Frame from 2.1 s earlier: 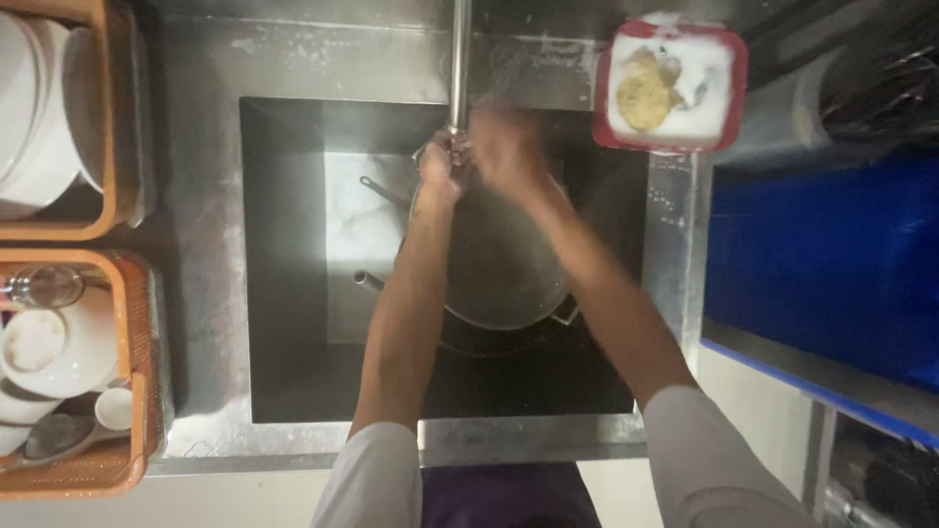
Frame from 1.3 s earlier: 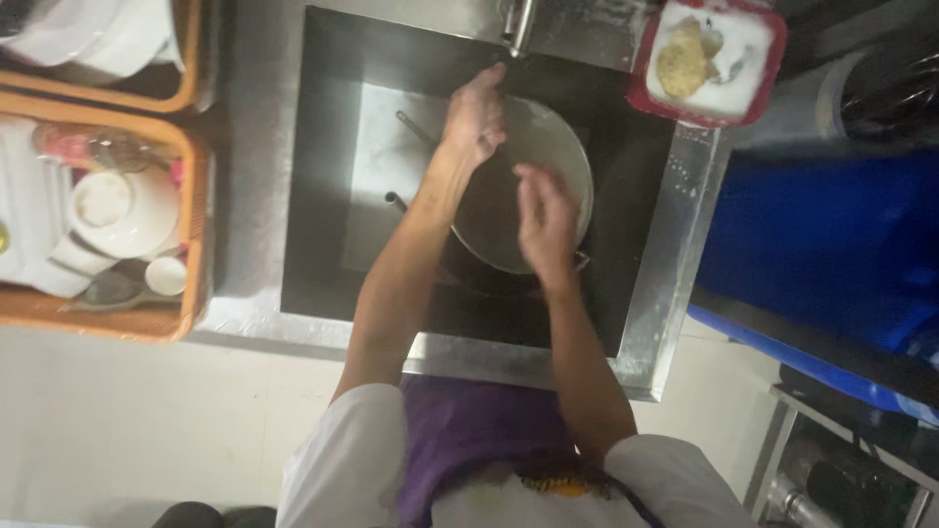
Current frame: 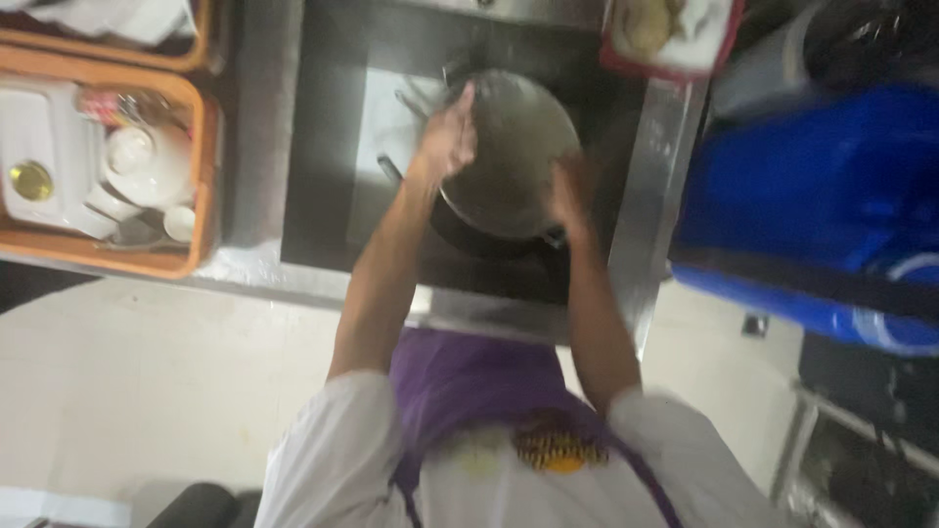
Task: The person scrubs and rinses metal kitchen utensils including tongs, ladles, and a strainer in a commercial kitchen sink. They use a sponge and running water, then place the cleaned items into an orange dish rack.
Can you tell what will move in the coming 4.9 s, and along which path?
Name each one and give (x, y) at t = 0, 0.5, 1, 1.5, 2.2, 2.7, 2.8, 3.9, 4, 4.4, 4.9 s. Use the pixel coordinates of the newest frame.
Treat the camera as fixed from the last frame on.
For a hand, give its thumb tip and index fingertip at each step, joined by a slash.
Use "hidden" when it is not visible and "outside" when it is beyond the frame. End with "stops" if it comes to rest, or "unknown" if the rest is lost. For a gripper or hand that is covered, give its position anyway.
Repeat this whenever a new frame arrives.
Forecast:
left hand: (468, 73)/(455, 110) (465, 155)/(460, 169) (308, 255)/(326, 268) outside outside outside outside (359, 349)/(364, 340) (373, 321)/(377, 312) (398, 174)/(401, 170) (381, 149)/(383, 143)
right hand: (549, 172)/(555, 146) (523, 171)/(514, 164) (367, 280)/(367, 278) (137, 525)/(147, 522) outside outside outside (421, 409)/(423, 394) (438, 387)/(440, 373) (463, 252)/(465, 247) (524, 144)/(536, 141)

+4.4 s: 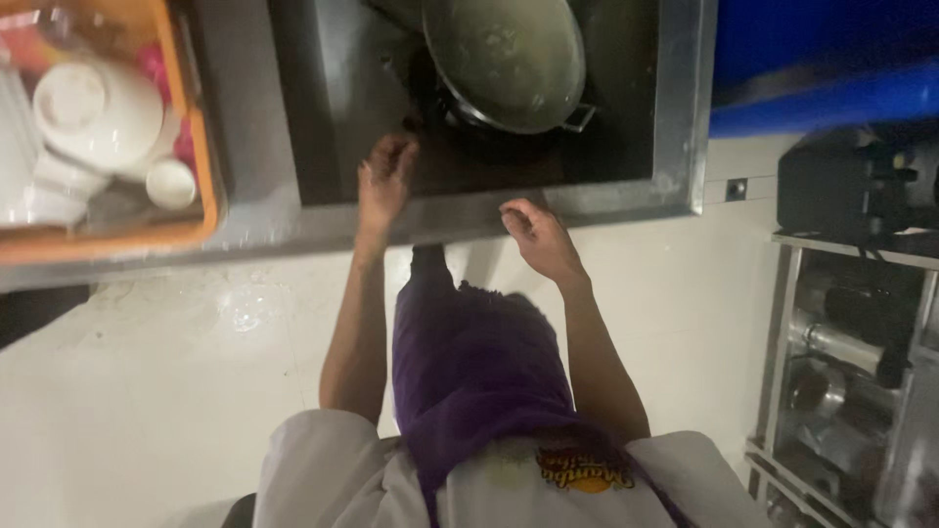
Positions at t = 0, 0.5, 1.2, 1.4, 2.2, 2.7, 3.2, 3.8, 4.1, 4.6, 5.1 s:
large two-handled wok: (503, 56) (503, 56) (523, 69) (523, 61) (591, 54) (607, 61) (591, 65) (579, 68) (583, 71) (571, 65) (571, 75)
red-handled ladle: hidden hidden hidden hidden (486, 93) (486, 93) (487, 63) (494, 59) (503, 49) (503, 49) hidden
left hand: (413, 146)/(412, 141) (388, 119)/(386, 113) (447, 128)/(438, 127) (455, 136)/(434, 139) (411, 134)/(404, 131) (449, 145)/(440, 114) (470, 105)/(466, 84) (468, 108)/(455, 89) (424, 104)/(415, 99) (429, 101)/(421, 81) unknown
right hand: (508, 218)/(505, 212) (515, 82)/(524, 76) (491, 169)/(491, 147) (510, 147)/(519, 147) (599, 90)/(594, 81) (612, 113)/(609, 112) (604, 126)/(600, 123) (598, 138)/(598, 136) (600, 141)/(599, 136) (588, 148)/(585, 144) (590, 159)/(593, 156)

